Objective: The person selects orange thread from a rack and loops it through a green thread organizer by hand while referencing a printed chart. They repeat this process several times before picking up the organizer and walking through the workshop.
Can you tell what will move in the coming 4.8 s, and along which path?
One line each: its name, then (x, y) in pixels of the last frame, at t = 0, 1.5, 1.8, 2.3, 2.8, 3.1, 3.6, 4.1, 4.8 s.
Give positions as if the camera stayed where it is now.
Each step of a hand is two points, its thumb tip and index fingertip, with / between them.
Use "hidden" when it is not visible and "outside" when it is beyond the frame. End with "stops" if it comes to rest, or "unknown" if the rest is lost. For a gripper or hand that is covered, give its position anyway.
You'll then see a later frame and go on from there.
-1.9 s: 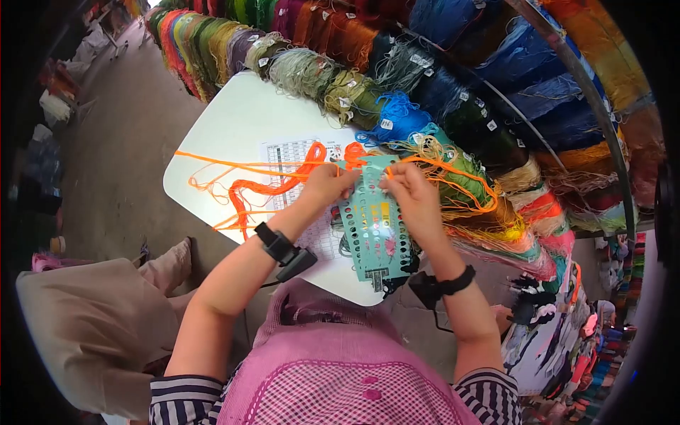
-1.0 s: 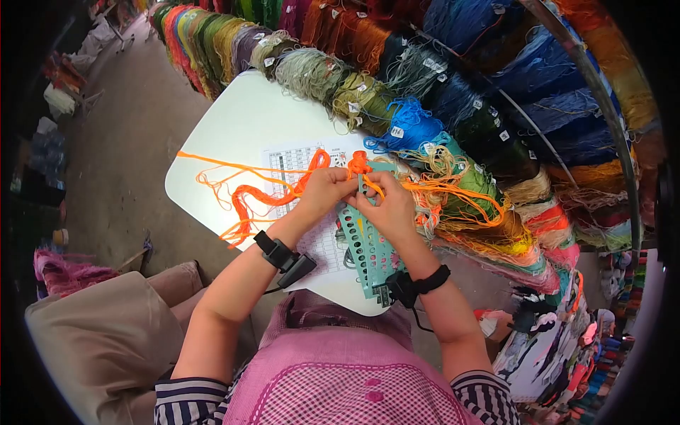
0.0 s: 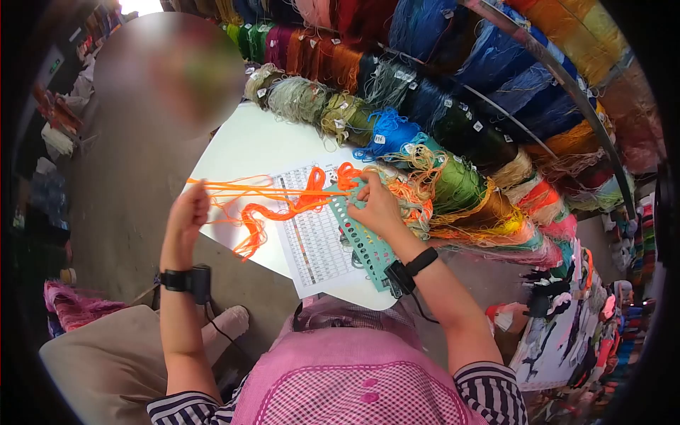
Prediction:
green thread organizer card: (367, 232) (381, 225) (381, 225) (381, 225) (381, 225) (382, 228) (380, 235) stops
orange thread strand: hidden hidden hidden (500, 126) (466, 274) (419, 177) (380, 191) (371, 188) (262, 184)
right hand: (351, 206)/(363, 178) (574, 251)/(572, 257) (566, 223)/(564, 227) (533, 192)/(526, 196) (530, 258)/(527, 259) (401, 189)/(399, 185) (372, 196)/(376, 186) (367, 201)/(377, 183) (367, 210)/(380, 182)

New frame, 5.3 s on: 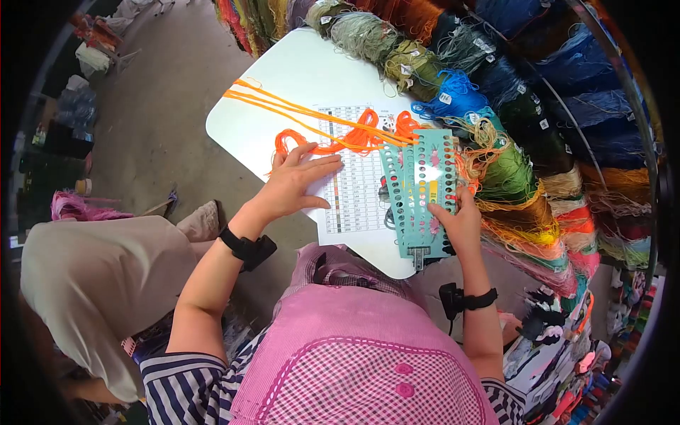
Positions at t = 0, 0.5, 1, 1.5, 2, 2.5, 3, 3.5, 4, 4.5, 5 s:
green thread organizer card: (424, 193) (430, 191) (588, 190) (430, 189) (412, 197) stops
dark brown thread strand: hidden hidden hidden hidden hidden hidden hidden (635, 231) (635, 226) (614, 290) (469, 321)
left hand: (324, 207)/(340, 165) (323, 211)/(337, 158) (321, 211)/(337, 159) (318, 210)/(335, 159) (338, 193)/(344, 173) (499, 329)/(499, 321) (572, 325)/(571, 316) (636, 231)/(636, 220) (638, 229)/(634, 220) (612, 297)/(606, 298) (508, 261)/(504, 258)
right hand: (430, 208)/(449, 198) (451, 195)/(450, 179) (615, 188)/(609, 148) (451, 201)/(453, 185) (474, 242)/(484, 231) (485, 376)/(483, 374) (486, 378)/(484, 377) (533, 338)/(533, 334) (550, 322)/(551, 315) (610, 306)/(610, 296) (480, 331)/(479, 332)

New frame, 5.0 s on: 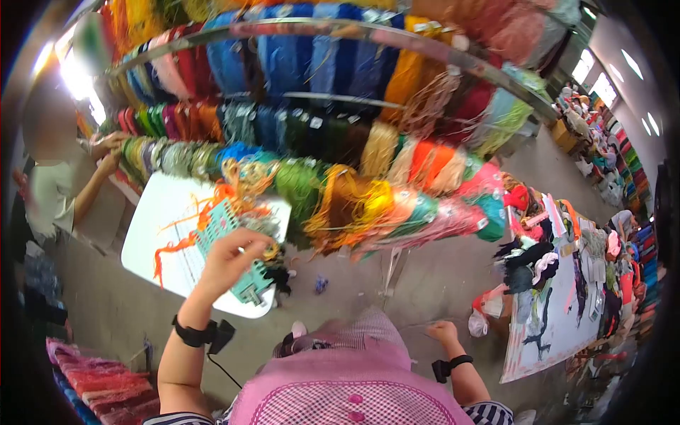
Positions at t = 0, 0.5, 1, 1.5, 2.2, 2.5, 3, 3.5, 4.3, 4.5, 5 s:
green thread organizer card: (232, 250) (232, 250) (237, 264) (237, 265) (240, 267) (248, 266) stops
dark brown thread strand: (414, 325) (254, 218) (233, 236) (228, 238) (221, 250) (196, 253) (185, 257) (183, 259) stops
dark brown thread strand: hidden hidden hidden hidden hidden hidden (438, 99) (447, 108) (424, 128) (329, 217) (259, 261)
left hand: (261, 246)/(267, 247) (190, 253)/(196, 255) (210, 244)/(212, 237) (206, 239)/(212, 235) (196, 243)/(204, 239) (149, 248)/(151, 255) (146, 255)/(150, 259) (225, 217)/(233, 218) (275, 210)/(288, 209) (336, 187)/(351, 181) (246, 258)/(250, 267)
right hand: (432, 326)/(434, 328) (239, 222)/(243, 221) (218, 228)/(218, 223) (211, 239)/(213, 233) (213, 251)/(214, 224) (218, 253)/(218, 226) (405, 107)/(426, 99) (443, 115)/(447, 114) (420, 150)/(417, 144) (324, 247)/(318, 237) (279, 271)/(280, 263)

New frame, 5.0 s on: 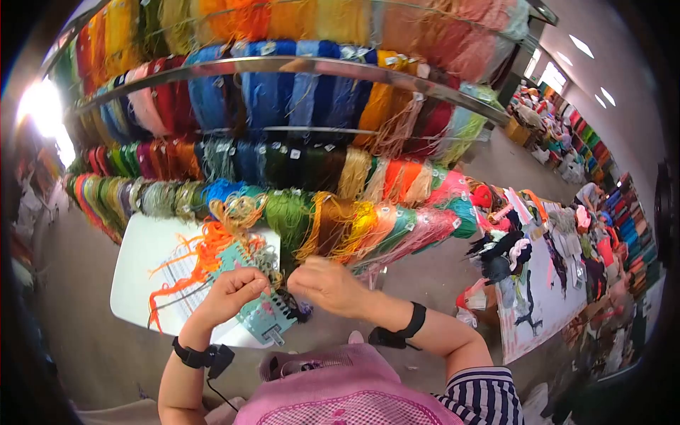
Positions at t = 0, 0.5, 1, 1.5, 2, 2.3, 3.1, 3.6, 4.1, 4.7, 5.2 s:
green thread organizer card: (257, 303) (257, 303) (257, 303) (250, 293) (250, 298) (249, 298) (251, 294) stops
dark brown thread strand: (278, 285) (232, 302) (275, 245) (220, 262) (215, 271) (205, 274) (144, 287) stops
dark brown thread strand: hidden hidden hidden hidden hidden hidden (429, 123) (440, 106) (440, 119) (362, 320) (241, 256)
left hand: (264, 284)/(267, 293) (188, 279)/(189, 284) (195, 272)/(200, 278) (225, 272)/(220, 273) (212, 274)/(217, 272) (198, 275)/(207, 274) (124, 298)/(127, 297) (169, 293)/(173, 291) (174, 295)/(182, 297) (195, 288)/(203, 289) (222, 273)/(222, 267)
right hand: (298, 291)/(297, 284) (312, 300)/(314, 299) (417, 161)/(415, 161) (224, 263)/(225, 263) (218, 279)/(220, 264) (221, 285)/(222, 257) (377, 154)/(379, 150) (438, 106)/(440, 107) (445, 109)/(442, 111) (369, 336)/(372, 335) (255, 256)/(258, 255)

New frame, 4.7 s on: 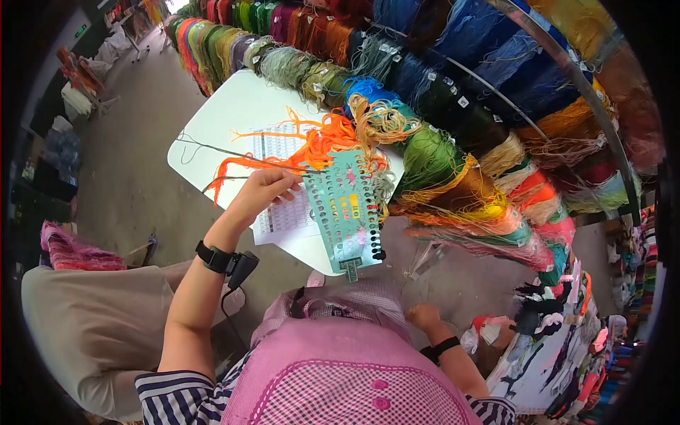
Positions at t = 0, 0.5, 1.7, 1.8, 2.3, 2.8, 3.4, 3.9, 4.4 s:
green thread organizer card: (343, 208) (349, 209) (351, 211) (350, 212) (348, 213) (346, 212) (346, 209) (368, 214) hidden
dark brown thread strand: (416, 292) (371, 173) (345, 161) (342, 161) (335, 162) (341, 163) (246, 150) (241, 145) hidden
left hand: (293, 179)/(299, 183) (332, 177)/(330, 169) (346, 178)/(344, 168) (344, 176)/(344, 167) (322, 164)/(325, 165) (341, 170)/(342, 173) (165, 127)/(164, 138) (458, 95)/(458, 99) (568, 100)/(571, 88)
right hand: (412, 309)/(414, 310) (380, 179)/(383, 180) (357, 167)/(356, 164) (353, 168)/(354, 166) (344, 179)/(351, 165) (340, 181)/(357, 154) (340, 183)/(354, 158) (417, 206)/(428, 189) (508, 278)/(511, 273)

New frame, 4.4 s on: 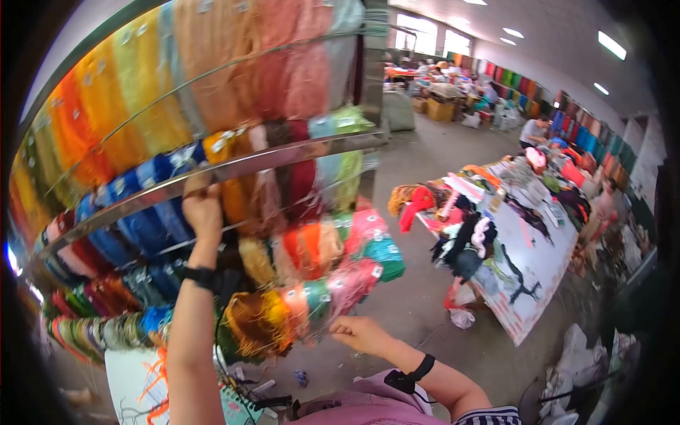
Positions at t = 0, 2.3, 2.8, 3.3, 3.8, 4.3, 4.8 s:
golden orange thread strand: hidden hidden hidden hidden hidden (409, 90) (430, 88)

